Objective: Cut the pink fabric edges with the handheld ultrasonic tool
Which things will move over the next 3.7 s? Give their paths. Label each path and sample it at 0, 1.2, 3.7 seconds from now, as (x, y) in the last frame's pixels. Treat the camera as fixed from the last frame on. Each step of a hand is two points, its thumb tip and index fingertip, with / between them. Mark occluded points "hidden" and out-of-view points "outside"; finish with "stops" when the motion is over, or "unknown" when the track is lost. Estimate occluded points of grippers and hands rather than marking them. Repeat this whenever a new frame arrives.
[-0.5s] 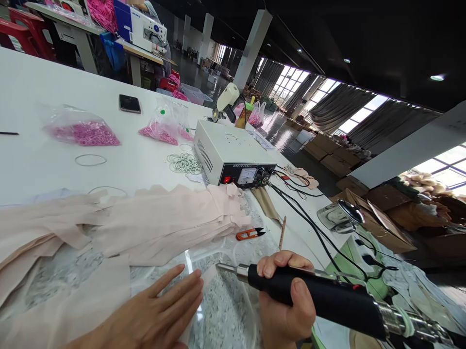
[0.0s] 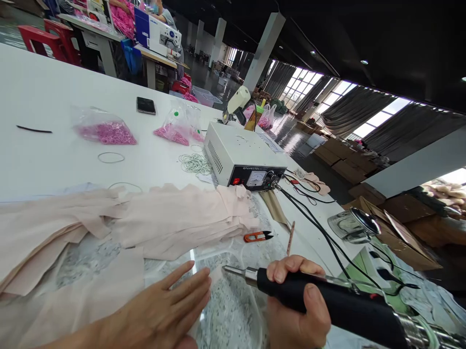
black handheld ultrasonic cutter: (335, 303) (328, 302) (392, 338)
single pale pink fabric piece: (102, 296) (104, 294) (111, 315)
left hand: (208, 340)/(216, 300) (207, 341)/(216, 301) outside/(195, 333)
right hand: (310, 281)/(302, 276) (296, 280)/(290, 275) (352, 330)/(331, 306)

